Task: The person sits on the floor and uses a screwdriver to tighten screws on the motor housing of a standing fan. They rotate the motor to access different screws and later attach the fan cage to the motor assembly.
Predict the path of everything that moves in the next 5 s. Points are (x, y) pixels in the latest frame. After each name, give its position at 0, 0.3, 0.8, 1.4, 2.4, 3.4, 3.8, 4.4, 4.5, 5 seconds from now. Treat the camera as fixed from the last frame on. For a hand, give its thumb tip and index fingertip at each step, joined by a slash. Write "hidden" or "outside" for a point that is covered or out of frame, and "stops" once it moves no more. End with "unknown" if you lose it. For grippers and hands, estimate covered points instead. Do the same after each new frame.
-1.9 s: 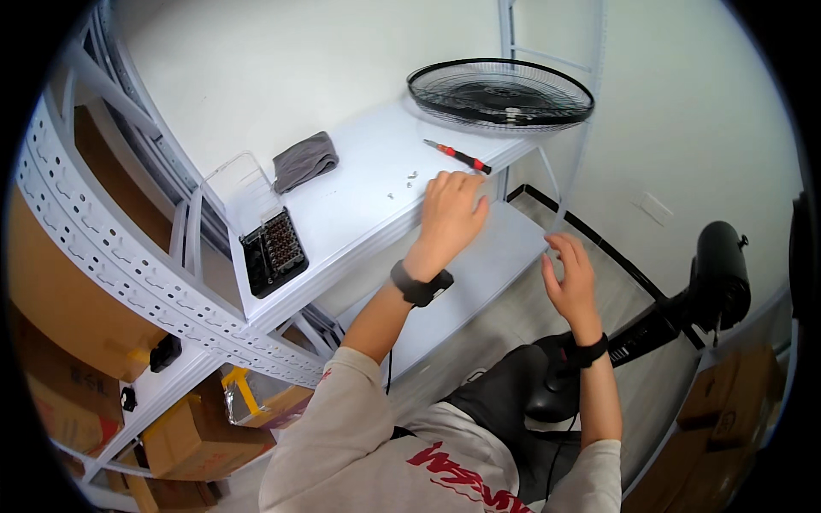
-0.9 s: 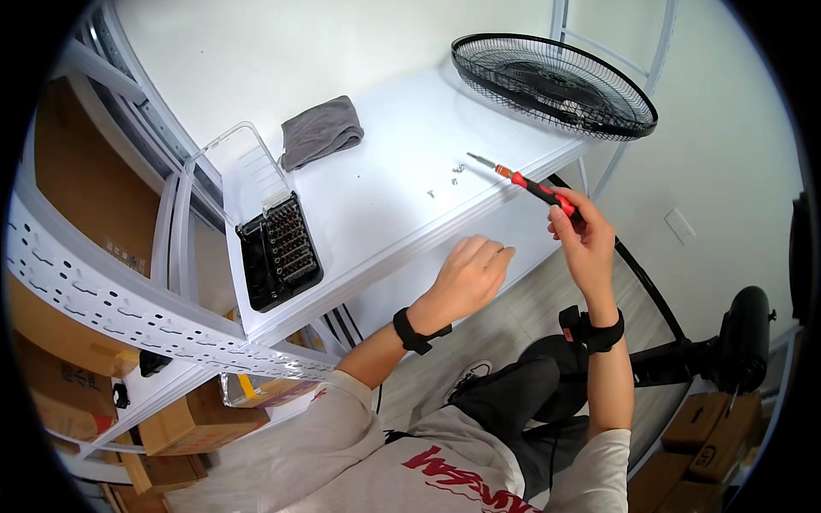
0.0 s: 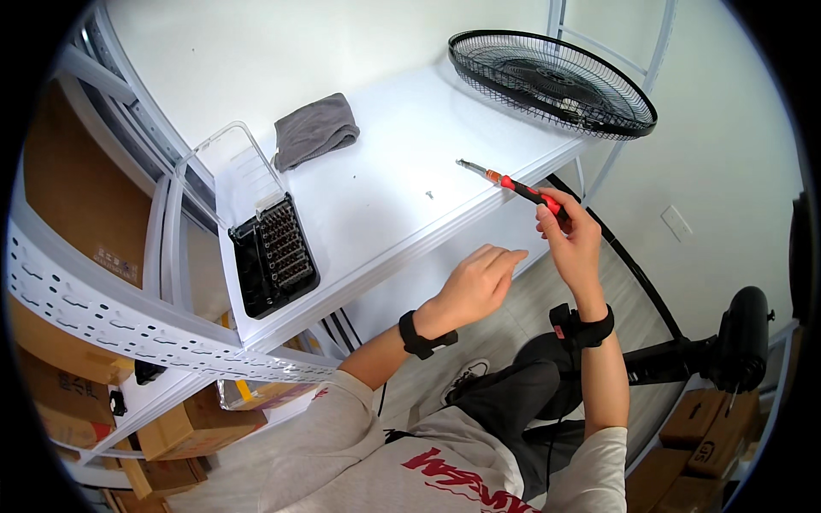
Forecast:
red and black screwdriver: (513, 186) (516, 182) (523, 185) (579, 261) (663, 403) (650, 405) (652, 409) (693, 456) (698, 458) (727, 447)
small silver screw: (459, 163) (460, 161) (469, 164) (525, 229) (656, 356) (639, 364) (653, 361) (722, 411) (728, 412) (755, 402)
left hand: (507, 269)/(522, 255) (506, 251)/(513, 224) (511, 227)/(518, 206) (513, 210)/(531, 198) (642, 333)/(643, 333) (629, 346)/(627, 348) (639, 340)/(639, 344) (717, 349)/(699, 328) (722, 346)/(701, 323) (725, 340)/(708, 323)
right hand: (540, 208)/(541, 193) (544, 204)/(544, 190) (551, 208)/(552, 191) (597, 277)/(598, 260) (646, 414)/(653, 408) (633, 414)/(639, 408) (635, 415)/(636, 410) (672, 466)/(674, 459) (677, 467)/(679, 459) (703, 457)/(710, 451)

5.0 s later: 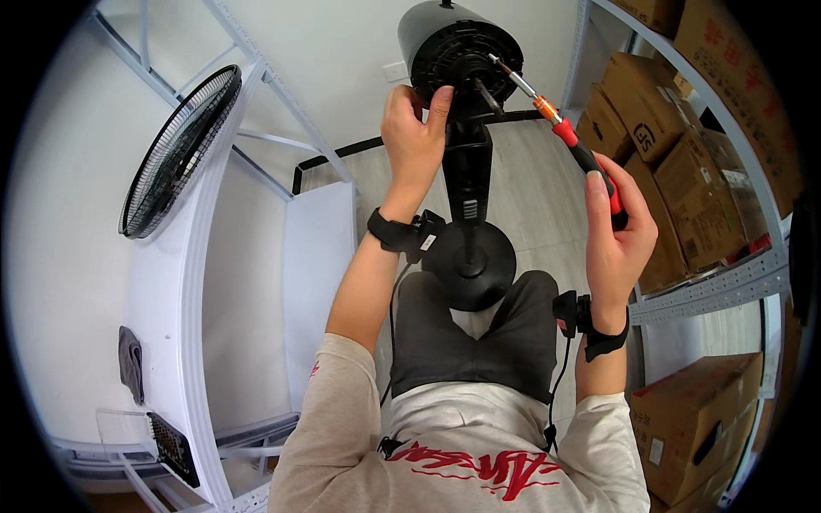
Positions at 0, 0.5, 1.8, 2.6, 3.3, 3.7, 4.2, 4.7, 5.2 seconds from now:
red and black screwdriver: (568, 136) (542, 111) (515, 82) stops
small silver screw: (493, 58) (470, 48) hidden hidden hidden hidden hidden hidden hidden
right hand: (588, 176)/(591, 157) (563, 150)/(573, 132) (525, 118)/(557, 94) (522, 113)/(563, 118) (520, 114)/(560, 128) (521, 115)/(559, 121) (535, 130)/(573, 131) (536, 121)/(567, 115) (525, 122)/(567, 135)

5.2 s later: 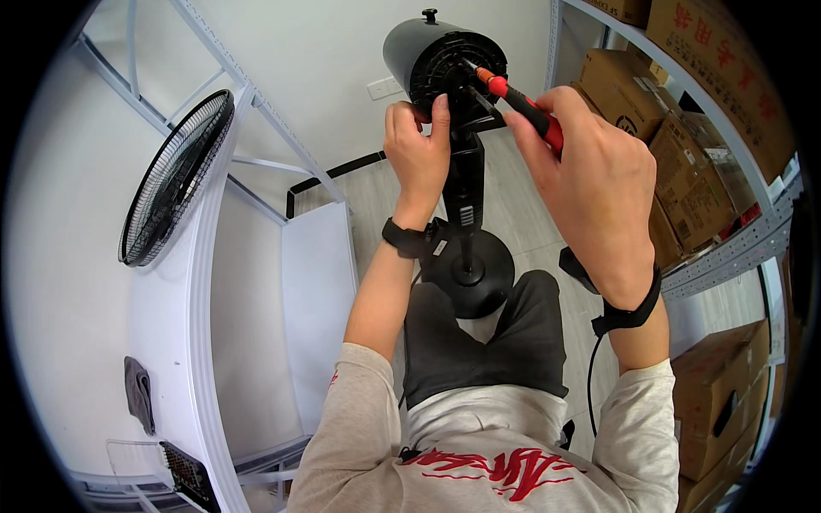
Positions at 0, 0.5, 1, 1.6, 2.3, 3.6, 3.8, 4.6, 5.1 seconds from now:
red and black screwdriver: (507, 92) (552, 129) (469, 250) (477, 257) (501, 245) (528, 194) (530, 179) (514, 156) (500, 149)
black standing fan motor housing: (445, 68) (448, 83) stops
small silver screw: hidden hidden (431, 236) (443, 244) (457, 220) (480, 134) (482, 121) hidden hidden
left hand: (444, 95)/(422, 123) (416, 166)/(428, 168) (428, 235)/(434, 226) (436, 241)/(440, 234) (447, 214)/(456, 206) (433, 156)/(440, 151) (438, 134)/(431, 145) (446, 110)/(427, 136) (449, 111)/(430, 134)
right hand: (520, 123)/(558, 131) (560, 168)/(576, 154) (480, 259)/(487, 248) (486, 267)/(493, 257) (510, 256)/(516, 251) (533, 217)/(548, 208) (534, 204)/(548, 194) (522, 180)/(538, 176) (515, 175)/(523, 171)

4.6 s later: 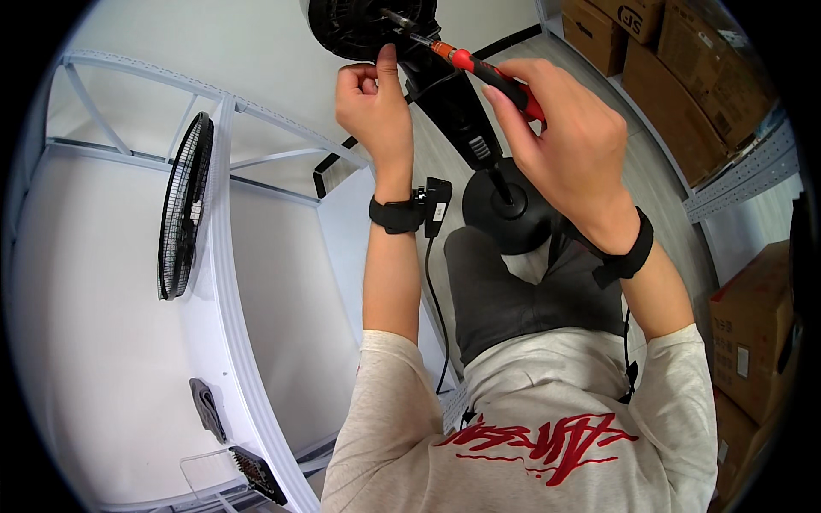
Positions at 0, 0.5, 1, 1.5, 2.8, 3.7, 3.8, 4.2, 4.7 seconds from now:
red and black screwdriver: (472, 65) (447, 63) (448, 60) (451, 63) stops
right hand: (495, 91)/(511, 80) (481, 88)/(485, 79) (468, 90)/(503, 87) (477, 93)/(505, 82) (480, 90)/(509, 84) (479, 90)/(520, 98) (484, 90)/(522, 95) (487, 94)/(520, 89) (488, 96)/(515, 80)

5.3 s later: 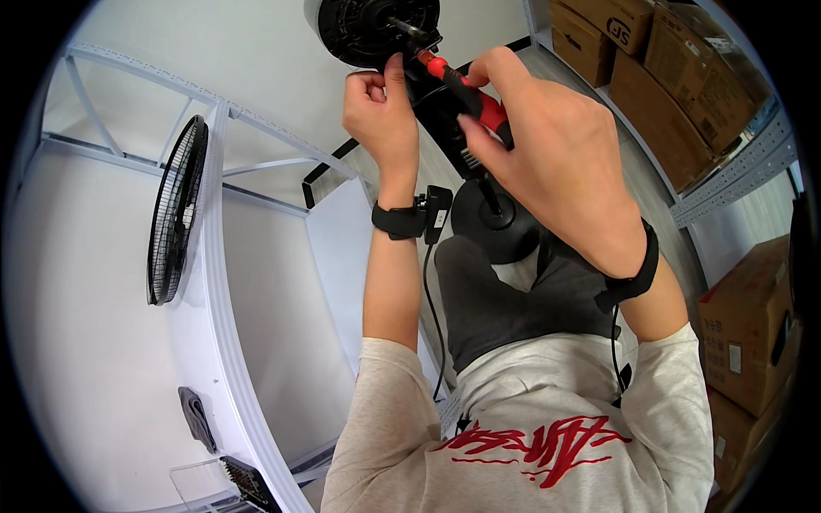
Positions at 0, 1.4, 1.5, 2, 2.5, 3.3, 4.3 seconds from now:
red and black screwdriver: (449, 77) (448, 55) (451, 55) (455, 57) (462, 54) (464, 55) (472, 79)
black standing fan motor housing: (376, 24) (378, 19) (383, 17) (388, 17) (396, 13) (395, 16) (382, 38)
left hand: (396, 56)/(388, 89) (393, 47)/(394, 67) (395, 46)/(400, 64) (405, 43)/(407, 68) (409, 44)/(410, 65) (408, 46)/(410, 69) (395, 54)/(391, 82)
right hand: (463, 106)/(489, 84) (480, 81)/(502, 76) (479, 83)/(507, 79) (475, 75)/(512, 72) (483, 81)/(518, 62) (491, 84)/(506, 64) (499, 113)/(511, 94)

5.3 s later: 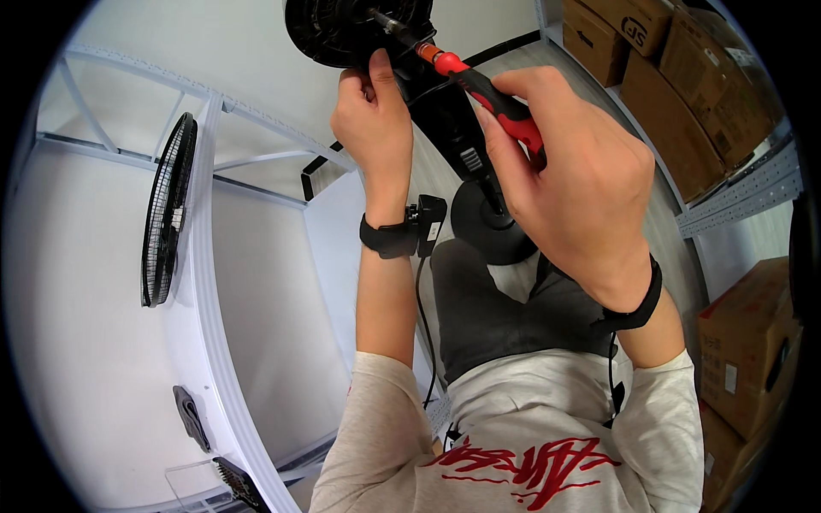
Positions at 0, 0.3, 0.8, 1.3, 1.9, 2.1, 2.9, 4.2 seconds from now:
red and black screwdriver: (460, 73) (456, 73) (447, 67) (444, 67) (450, 67) (449, 66) (438, 67) (527, 70)
black standing fan motor housing: (358, 22) (363, 21) (364, 20) (367, 15) (369, 12) (369, 7) outside outside
left hand: (380, 49)/(385, 89) (385, 49)/(387, 90) (385, 49)/(388, 91) (391, 51)/(393, 87) (396, 51)/(394, 80) (396, 49)/(393, 79) (407, 46)/(387, 62) (465, 55)/(422, 43)
right hand: (497, 115)/(506, 93) (493, 113)/(502, 93) (486, 101)/(496, 77) (471, 102)/(511, 105) (484, 95)/(515, 88) (475, 94)/(520, 98) (466, 98)/(485, 79) (541, 83)/(586, 75)

